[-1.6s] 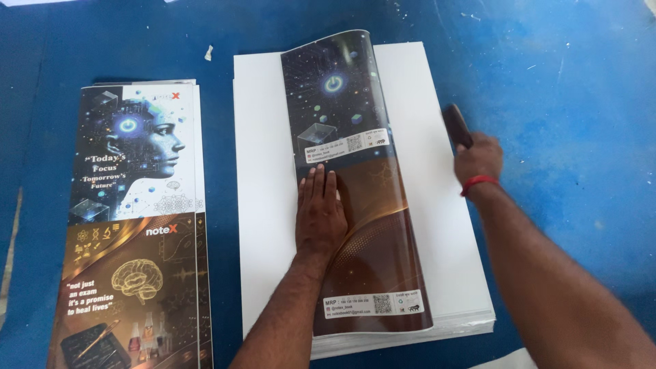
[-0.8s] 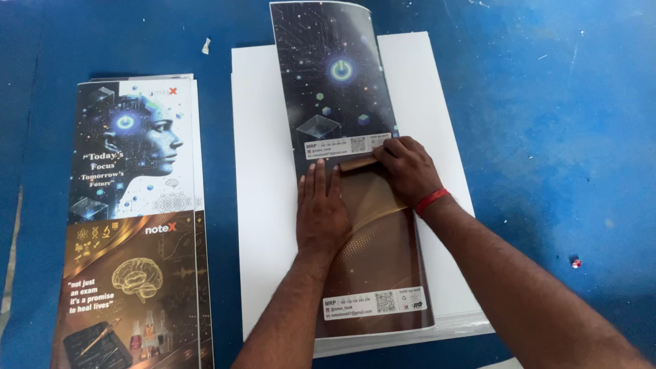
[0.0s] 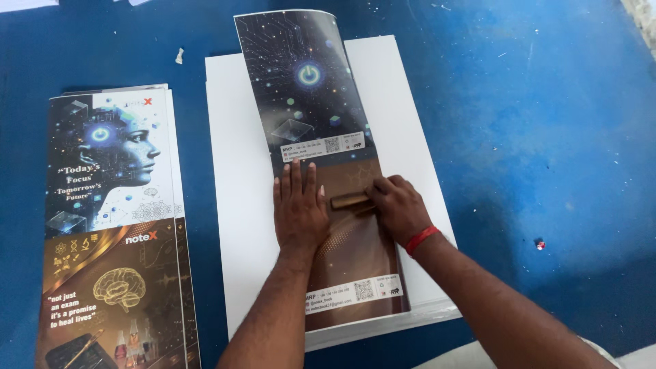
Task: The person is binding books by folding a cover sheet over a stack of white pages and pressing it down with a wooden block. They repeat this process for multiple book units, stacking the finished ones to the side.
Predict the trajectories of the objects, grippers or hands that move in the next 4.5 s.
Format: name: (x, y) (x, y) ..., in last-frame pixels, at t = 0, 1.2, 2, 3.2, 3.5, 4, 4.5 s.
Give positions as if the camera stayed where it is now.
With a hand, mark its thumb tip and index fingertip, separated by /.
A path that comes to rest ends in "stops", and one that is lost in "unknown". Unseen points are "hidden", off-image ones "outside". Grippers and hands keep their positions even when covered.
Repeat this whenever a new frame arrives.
brown wooden block: (356, 201) (374, 285) (387, 318) (349, 186) (344, 159) (341, 139) (335, 106)
folded glossy navy and brown book cover with pages: (330, 174) (331, 180) (334, 179) (316, 183) (315, 178) stops
left hand: (320, 188)/(310, 162) (323, 192)/(312, 166) (326, 193)/(313, 167) (307, 204)/(299, 177) stops
right hand: (378, 202)/(369, 189) (395, 295)/(387, 273) (416, 321)/(405, 312) (365, 189)/(365, 185) (365, 162)/(362, 159) (365, 139)/(359, 137) (358, 105)/(351, 102)

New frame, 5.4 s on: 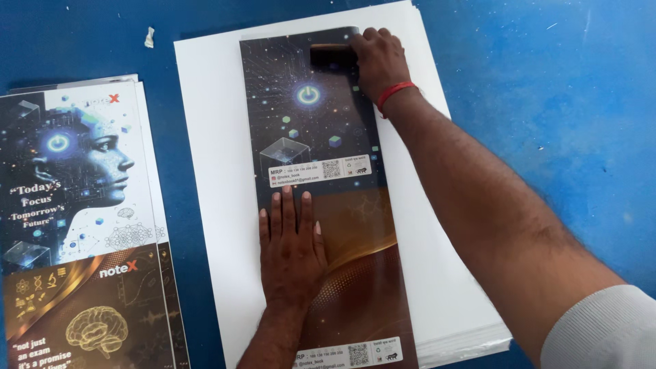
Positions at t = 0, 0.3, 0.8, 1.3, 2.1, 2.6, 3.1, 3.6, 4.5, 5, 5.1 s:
brown wooden block: (337, 53) (336, 46) (335, 40) (333, 36) (348, 36) (364, 32) (358, 46) (363, 66) (367, 91) (368, 113) (368, 117)
right hand: (364, 58)/(355, 43) (362, 48)/(357, 38) (363, 41)/(357, 34) (364, 40)/(355, 34) (373, 47)/(366, 35) (391, 61)/(378, 41) (375, 75)/(366, 41) (378, 93)/(372, 62) (381, 119)/(375, 88) (380, 141)/(377, 110) (379, 145)/(377, 114)

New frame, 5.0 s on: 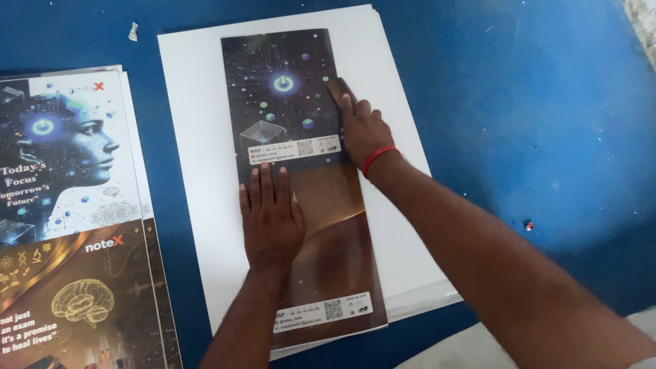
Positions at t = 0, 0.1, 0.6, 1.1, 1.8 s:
brown wooden block: (341, 96) (342, 100) (345, 115) (346, 128) (348, 148)
right hand: (354, 124)/(350, 94) (353, 128)/(350, 98) (356, 144)/(354, 112) (357, 158)/(356, 127) (360, 183)/(358, 147)

